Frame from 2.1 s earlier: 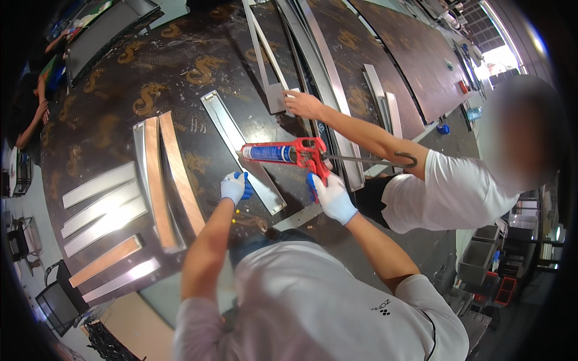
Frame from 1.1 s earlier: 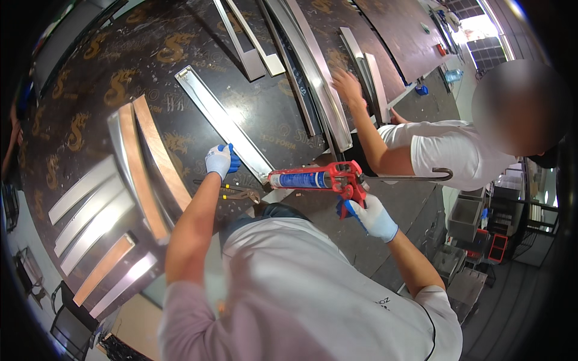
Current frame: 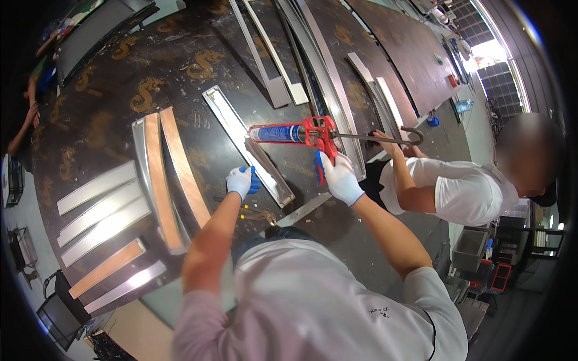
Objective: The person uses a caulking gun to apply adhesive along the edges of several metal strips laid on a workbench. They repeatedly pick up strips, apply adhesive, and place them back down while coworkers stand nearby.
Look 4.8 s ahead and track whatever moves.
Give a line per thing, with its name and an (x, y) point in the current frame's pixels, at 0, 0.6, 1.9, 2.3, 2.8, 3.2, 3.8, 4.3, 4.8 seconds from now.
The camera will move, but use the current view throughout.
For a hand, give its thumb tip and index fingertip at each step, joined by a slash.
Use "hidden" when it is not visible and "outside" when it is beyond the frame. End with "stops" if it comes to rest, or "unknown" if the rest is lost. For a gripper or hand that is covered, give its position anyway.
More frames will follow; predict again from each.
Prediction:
red caulking gun with blue cartridge: (305, 134) (260, 79) (323, 154) (321, 148) (322, 158) (324, 158) (338, 159) (339, 154) (343, 153)
long wooden strip: (183, 167) (183, 167) (183, 167) (183, 167) (183, 167) (183, 167) (182, 174) (215, 161) (243, 145)
flat grey metal cover strip: hidden hidden (191, 178) (189, 177) (183, 174) (206, 171) (209, 176) stops
left hand: (252, 166)/(253, 173) (255, 166)/(252, 175) (187, 196)/(199, 189) (205, 198)/(188, 194) (202, 203)/(176, 200) (210, 190)/(189, 188) (198, 204)/(171, 194) (228, 181)/(210, 174) (256, 160)/(240, 155)
right hand: (320, 155)/(322, 159) (271, 96)/(275, 108) (339, 184)/(323, 177) (336, 180)/(322, 174) (341, 190)/(323, 185) (343, 189)/(325, 184) (352, 189)/(334, 185) (351, 190)/(339, 183) (362, 185)/(349, 179)

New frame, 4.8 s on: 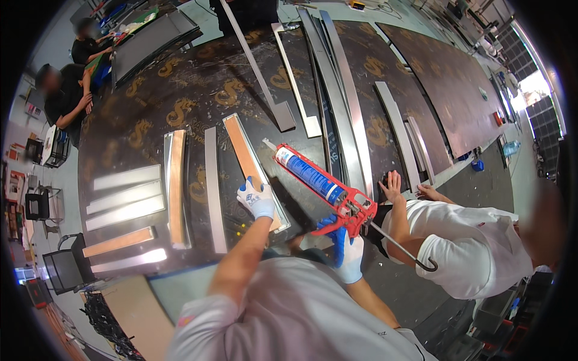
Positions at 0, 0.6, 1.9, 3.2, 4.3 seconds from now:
red caulking gun with blue cartridge: (330, 190) (332, 191) (267, 114) (337, 230) (298, 164)
left hand: (263, 186)/(249, 178) (265, 190)/(250, 175) (272, 197)/(258, 175) (260, 201)/(261, 206) (259, 202)/(255, 205)
right hand: (342, 227)/(334, 218) (345, 227)/(336, 219) (279, 131)/(278, 135) (357, 251)/(355, 255) (313, 191)/(317, 186)

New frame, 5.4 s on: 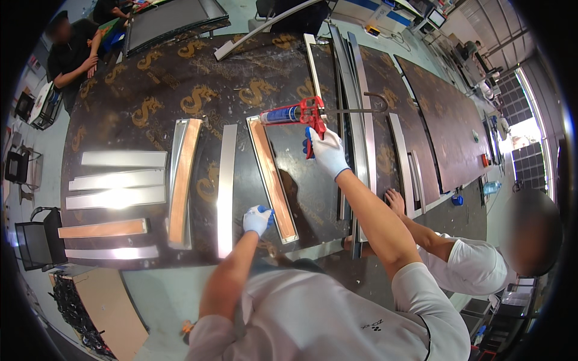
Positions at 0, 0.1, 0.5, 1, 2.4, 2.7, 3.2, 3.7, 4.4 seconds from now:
red caulking gun with blue cartridge: (298, 114) (298, 112) (298, 111) (337, 189) (348, 258) (361, 239) (320, 191) (305, 192) (311, 204)
left hand: (272, 210)/(270, 214) (272, 210)/(270, 214) (271, 209)/(262, 210) (270, 207)/(262, 208) (267, 209)/(267, 213) (266, 209)/(264, 213) (256, 213)/(255, 212) (225, 238)/(199, 231) (241, 240)/(238, 242)
right hand: (309, 130)/(309, 136) (307, 128)/(308, 133) (310, 126)/(311, 131) (354, 214)/(347, 210) (364, 283)/(361, 280) (375, 268)/(366, 262) (327, 216)/(312, 209) (301, 218)/(288, 225) (304, 232)/(298, 238)

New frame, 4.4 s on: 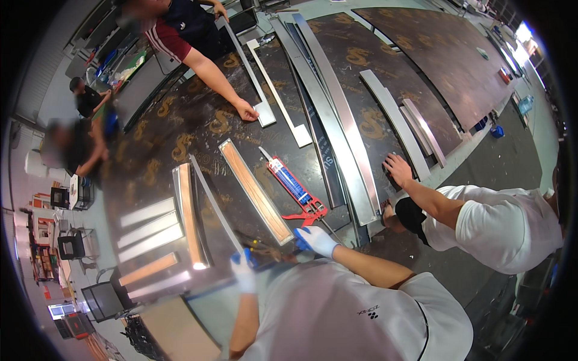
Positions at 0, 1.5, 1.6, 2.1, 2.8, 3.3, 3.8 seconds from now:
flat grey metal cover strip: (218, 208) (256, 232) (255, 241) (265, 251) (253, 267) (286, 248) (282, 259)
left hand: (244, 251)/(243, 253) (235, 183)/(235, 187) (233, 195)/(234, 199) (244, 212)/(245, 210) (200, 278)/(184, 272) (280, 246)/(279, 238) (265, 241)/(261, 239)
right hand: (296, 231)/(295, 237) (253, 187)/(261, 199) (253, 202)/(263, 208) (258, 211)/(267, 217) (305, 270)/(308, 261) (304, 246)/(306, 231) (284, 238)/(289, 230)

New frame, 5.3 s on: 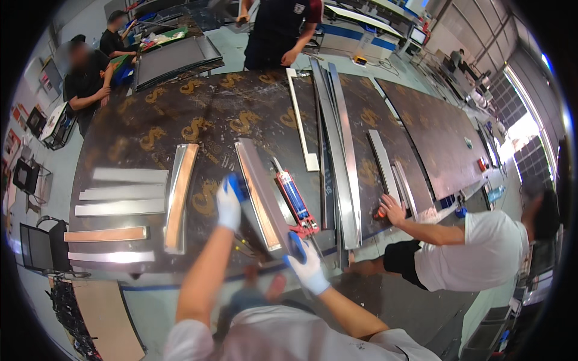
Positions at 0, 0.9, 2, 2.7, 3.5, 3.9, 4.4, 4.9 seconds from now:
flat grey metal cover strip: (268, 196) (257, 185) (257, 197) (261, 204) (300, 243) (292, 250) (297, 258) (323, 254)
left hand: (231, 181)/(240, 182) (261, 248)/(264, 247) (264, 240)/(262, 240) (266, 237)/(266, 236) (328, 204)/(319, 202) (309, 232)/(309, 217) (313, 243)/(310, 230) (330, 250)/(328, 240)
right hand: (285, 257)/(293, 234) (262, 218)/(271, 202) (271, 220)/(278, 223) (285, 245)/(281, 249) (350, 204)/(342, 201) (322, 222)/(316, 204) (327, 232)/(322, 221) (342, 238)/(336, 232)

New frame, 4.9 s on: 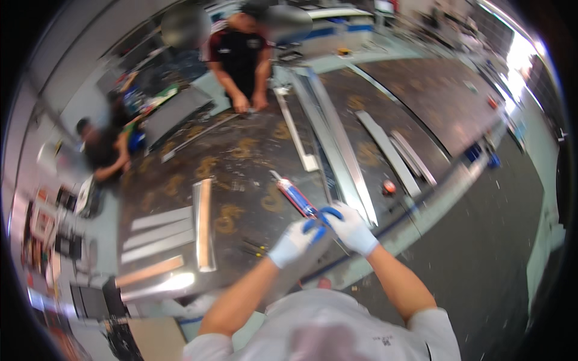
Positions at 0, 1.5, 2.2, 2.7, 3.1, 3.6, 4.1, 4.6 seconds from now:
flat grey metal cover strip: (314, 236) (238, 227) (285, 233) (317, 228) (337, 238) (343, 268) (329, 264) (305, 259)
left hand: (320, 231)/(320, 223) (194, 197)/(204, 190) (296, 238)/(292, 222) (321, 237)/(319, 224) (327, 253)/(329, 248) (336, 269)/(337, 265) (326, 259)/(324, 255) (306, 246)/(304, 242)
right hand: (325, 216)/(320, 213) (321, 254)/(318, 251) (307, 214)/(302, 207) (338, 217)/(334, 207) (345, 245)/(343, 239) (353, 265)/(352, 258) (339, 252)/(338, 249) (333, 233)/(324, 232)

